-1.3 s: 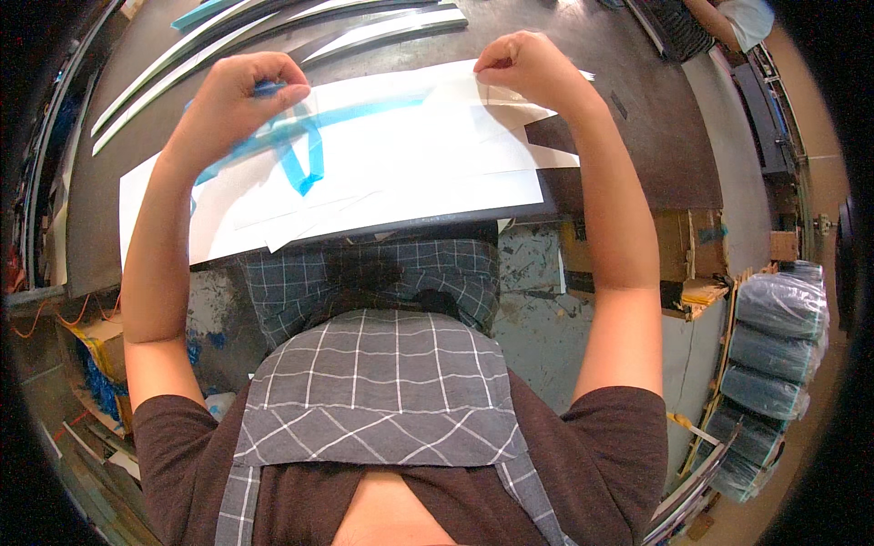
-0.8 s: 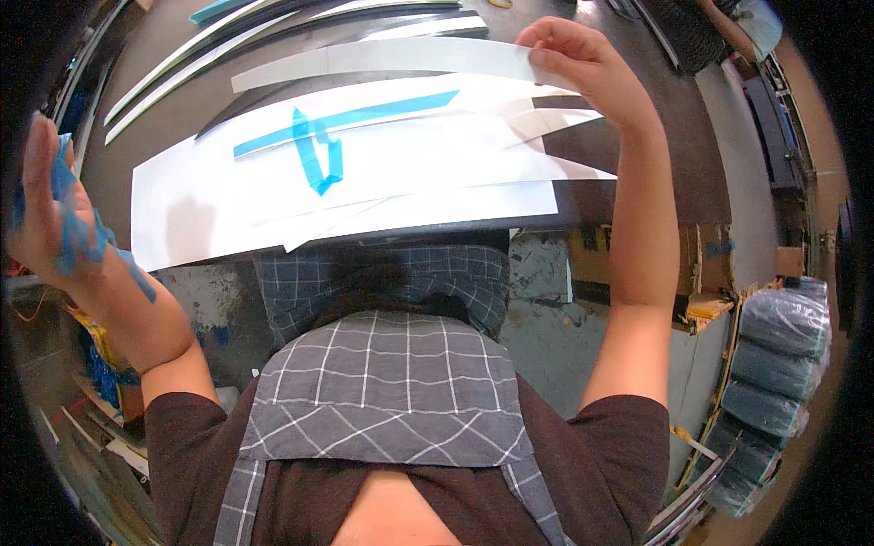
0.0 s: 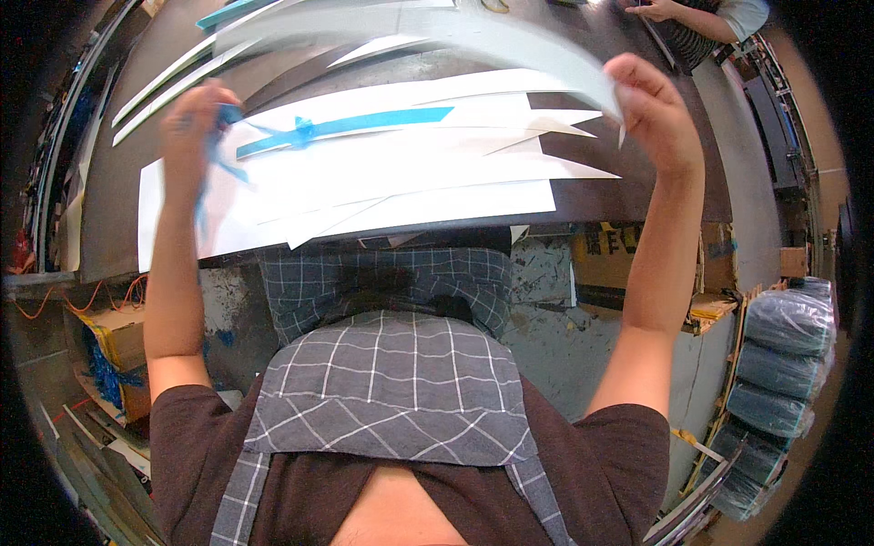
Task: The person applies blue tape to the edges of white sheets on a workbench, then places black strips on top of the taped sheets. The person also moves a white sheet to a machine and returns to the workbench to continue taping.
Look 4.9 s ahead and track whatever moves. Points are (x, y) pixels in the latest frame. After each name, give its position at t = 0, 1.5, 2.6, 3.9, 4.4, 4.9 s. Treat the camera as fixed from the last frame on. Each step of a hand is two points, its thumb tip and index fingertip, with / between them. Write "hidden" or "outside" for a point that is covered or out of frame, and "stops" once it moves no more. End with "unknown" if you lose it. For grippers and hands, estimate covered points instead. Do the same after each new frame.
bunch of blue backing film: (223, 130) (286, 92) (258, 28) (363, 168) (361, 137) (371, 183)
pointed translucent white strip: (437, 27) (418, 173) (418, 173) hidden hidden hidden
pointed translucent white strip: hidden (416, 69) (412, 6) (446, 197) (452, 188) (452, 188)
left hand: (212, 98)/(225, 107) (321, 96)/(320, 72) (344, 9)/(332, 24) (390, 194)/(374, 151) (382, 146)/(380, 129) (397, 191)/(406, 154)
right hand: (609, 91)/(592, 80) (504, 66)/(508, 65) (476, 71)/(492, 8) (549, 154)/(554, 117) (533, 96)/(534, 82) (546, 88)/(544, 73)

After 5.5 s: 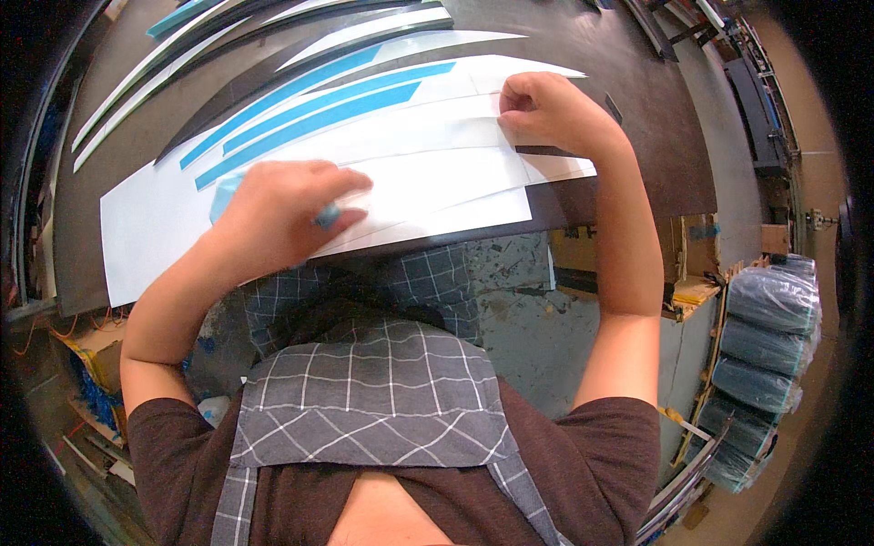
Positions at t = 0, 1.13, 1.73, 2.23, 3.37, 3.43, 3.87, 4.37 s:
bunch of blue backing film: (322, 213) (268, 92) outside (285, 224) (314, 154) (314, 155) (315, 151) (80, 204)
small black blade: (613, 108) (613, 108) (613, 108) (613, 108) (479, 154) (468, 159) (477, 153) (487, 145)
pointed translucent white strip: (417, 109) (420, 60) (425, 207) (426, 239) stops
pointed white adhesive strip: (389, 98) (389, 98) (389, 98) (389, 98) (389, 98) (389, 98) (447, 150) (415, 159)
left hand: (360, 214)/(365, 190) (403, 71)/(369, 66) outside (354, 208)/(333, 210) (395, 182)/(443, 167) (396, 183)/(444, 167) (396, 183)/(447, 164) (177, 174)/(221, 109)
right hand: (505, 119)/(512, 116) (507, 127)/(567, 33) (464, 145)/(493, 115) (581, 247)/(580, 236) (483, 168)/(489, 168) (481, 172)/(489, 175) (477, 170)/(482, 168) (497, 151)/(499, 150)

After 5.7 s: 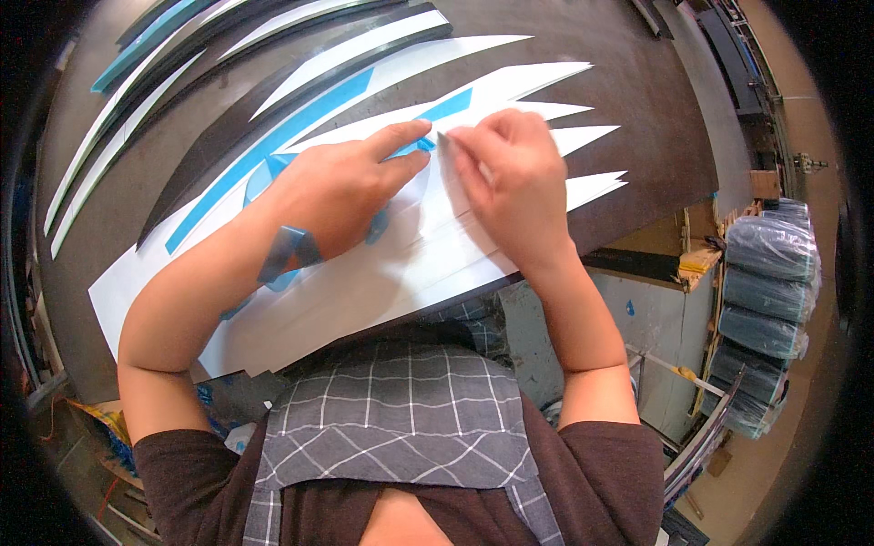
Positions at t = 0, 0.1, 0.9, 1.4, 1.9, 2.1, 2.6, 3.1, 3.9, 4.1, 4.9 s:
bunch of blue backing film: (307, 225) (302, 229) (338, 198) (335, 208) (334, 205) (304, 235) hidden (278, 190) (275, 196) (277, 194) (60, 433)
small black blade: (444, 136) (470, 137) (494, 91) (485, 97) (477, 103) (480, 104) (484, 108) (392, 72) (451, 33) (470, 23) (503, 30)
pointed white adhesive strip: (417, 145) (439, 149) (444, 199) (444, 199) (444, 199) (444, 199) (390, 230) hidden hidden hidden (356, 191)
pointed white adhesive strip: (444, 108) (444, 108) (444, 108) (452, 114) (454, 116) (442, 133) (402, 156) (386, 160) stops
pointed white adhesive strip: (355, 83) (355, 83) (355, 83) (355, 83) (355, 83) (355, 83) (355, 83) (355, 83) (343, 97) (359, 96) (284, 114)
left hand: (354, 197)/(420, 158) (354, 202)/(426, 168) (393, 148)/(448, 116) (386, 160)/(446, 128) (392, 153)/(448, 126) (385, 164)/(454, 126) (71, 239)/(66, 183) (310, 154)/(346, 132) (311, 156)/(356, 122) (313, 150)/(362, 116) unknown
right hand: (459, 150)/(463, 146) (470, 156)/(470, 151) (505, 97)/(503, 92) (487, 108)/(490, 103) (485, 116)/(486, 113) (498, 102)/(492, 101) (495, 107)/(498, 103) (402, 79)/(406, 77) (395, 97)/(396, 98) (472, 38)/(473, 28) (492, 72)/(474, 65)

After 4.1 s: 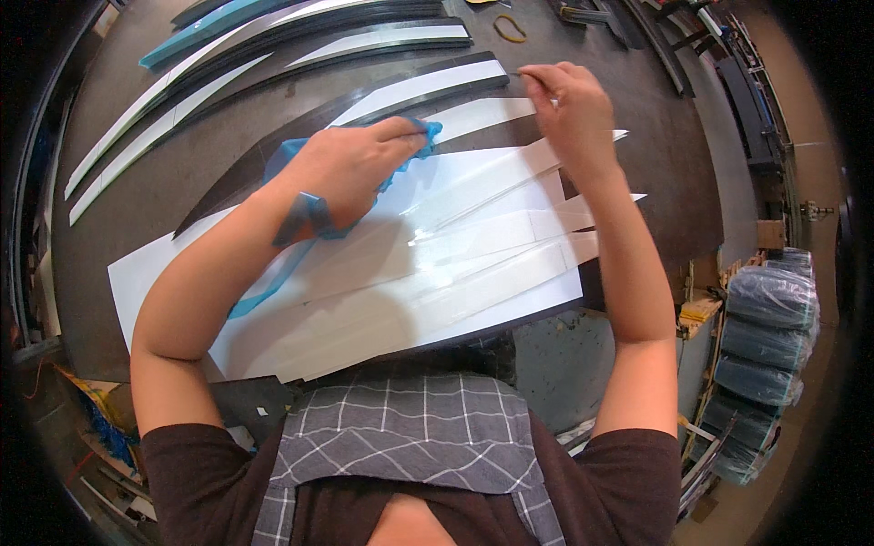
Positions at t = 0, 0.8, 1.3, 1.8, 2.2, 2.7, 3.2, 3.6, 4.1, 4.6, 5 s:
bunch of blue backing film: (328, 202) (53, 391) (52, 342) (254, 381) (216, 386) (167, 313) (277, 190) (273, 135) (266, 135) (261, 147) (246, 87)
small black blade: (520, 74) (547, 85) (565, 94) stops
pointed white adhesive strip: hidden (404, 211) (429, 230) (420, 248) (405, 249) (436, 209) (449, 209) (449, 209) (449, 209) hidden hidden
pointed white adhesive strip: (457, 191) (457, 191) (457, 191) (457, 191) (457, 191) (457, 191) (457, 191) (439, 109) (431, 92) (443, 101) (473, 131)
pointed white adhesive strip: (430, 128) (367, 131) (416, 169) (422, 188) (422, 188) hidden hidden hidden hidden hidden hidden
left hand: (367, 167)/(416, 143) (45, 369)/(34, 357) (47, 323)/(38, 302) (293, 362)/(295, 339) (255, 379)/(250, 372) (202, 279)/(176, 282) (350, 161)/(314, 156) (334, 123)/(316, 109) (325, 115)/(312, 99) (343, 154)/(320, 128) (362, 75)/(326, 70)
right hand: (521, 88)/(522, 78) (536, 122)/(521, 113) (542, 155)/(540, 149) (468, 249)/(456, 199) (441, 244)/(446, 202) (524, 177)/(514, 146) (532, 104)/(528, 76) (512, 92)/(518, 81) (506, 86)/(506, 84) (526, 91)/(521, 90) (563, 136)/(548, 128)

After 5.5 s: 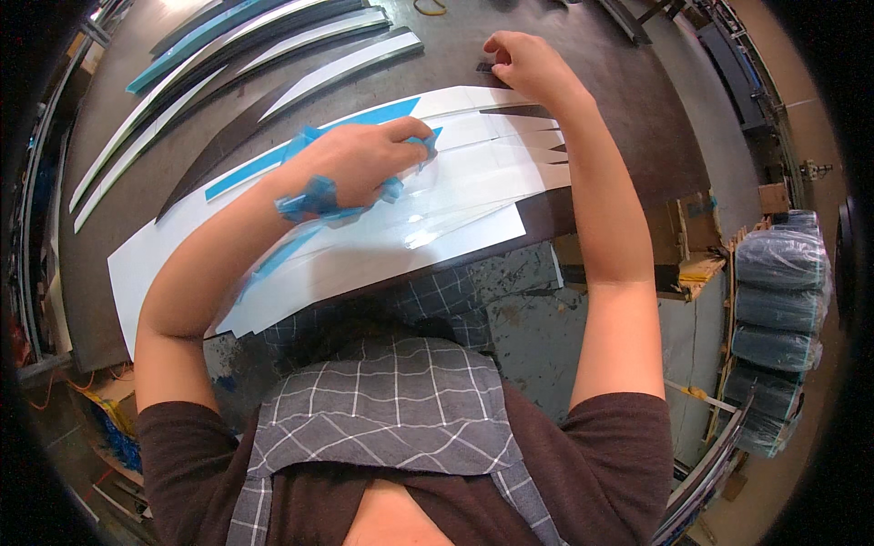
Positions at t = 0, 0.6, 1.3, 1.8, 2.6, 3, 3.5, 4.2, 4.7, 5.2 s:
bunch of blue backing film: (335, 194) (335, 234) (335, 232) hidden (324, 196) (330, 198) (320, 196) (56, 355) hidden (275, 171)
small black blade: (485, 67) hidden hidden (454, 150) (437, 119) hidden hidden hidden hidden (512, 72)
pointed white adhesive strip: (426, 142) (432, 158) (429, 167) (374, 174) (430, 184) (430, 184) (430, 184) (430, 184) (430, 184) hidden
pointed white adhesive strip: (393, 111) (393, 111) (393, 111) (393, 111) (393, 111) (407, 128) (419, 133) (341, 141) (411, 116) (423, 260)
left hand: (374, 170)/(418, 153) (376, 196)/(423, 174) (378, 195)/(423, 173) (87, 272)/(91, 240) (357, 176)/(399, 151) (370, 176)/(405, 156) (373, 163)/(407, 142) unknown
right hand: (497, 64)/(493, 53) (455, 168)/(456, 169) (459, 169)/(459, 164) (470, 157)/(468, 150) (449, 124)/(450, 122) (447, 135)/(448, 132) (485, 91)/(483, 81) (464, 111)/(461, 106) (515, 62)/(502, 64) (526, 80)/(524, 71)

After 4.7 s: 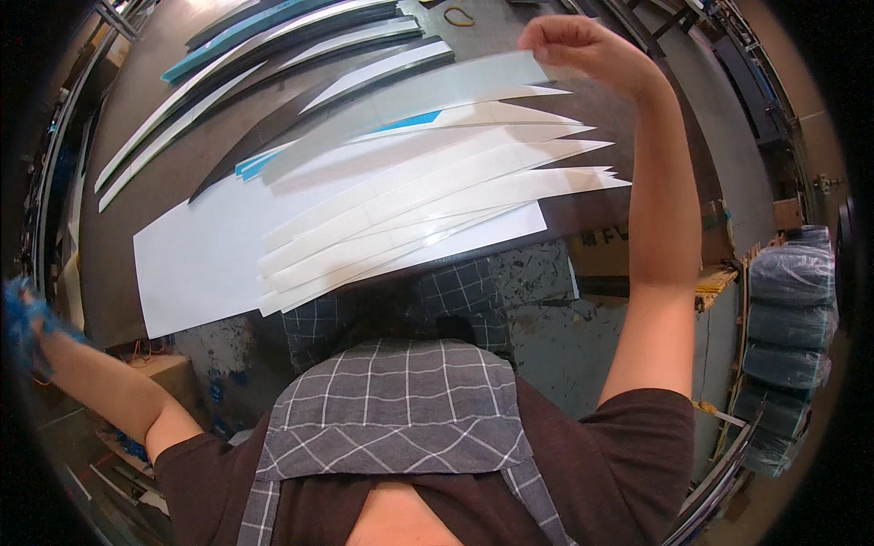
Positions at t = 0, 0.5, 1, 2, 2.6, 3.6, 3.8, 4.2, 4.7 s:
bunch of blue backing film: (27, 317) (296, 156) (335, 172) (349, 182) (350, 183) (349, 182) (347, 185) (77, 297) (335, 184)
small black blade: hidden (523, 70) (452, 93) (454, 98) (446, 114) (447, 104) (460, 87) (466, 93) (463, 110)
pointed white adhesive strip: (430, 87) (439, 228) stops
pointed white adhesive strip: (412, 119) (412, 119) (412, 119) (412, 119) (412, 119) (427, 106) (430, 107) (378, 114) (394, 93)
left hand: (38, 263)/(29, 256) (341, 138)/(390, 111) (367, 154)/(419, 123) (385, 150)/(428, 128) (386, 152)/(429, 128) (385, 151)/(429, 129) (388, 152)/(429, 127) (86, 246)/(76, 223) (371, 174)/(426, 146)
right hand: (525, 56)/(513, 59) (536, 77)/(534, 70) (465, 98)/(462, 94) (463, 109)/(460, 105) (461, 107)/(457, 103) (454, 102)/(451, 96) (461, 97)/(459, 93) (477, 93)/(477, 88) (473, 116)/(472, 113)

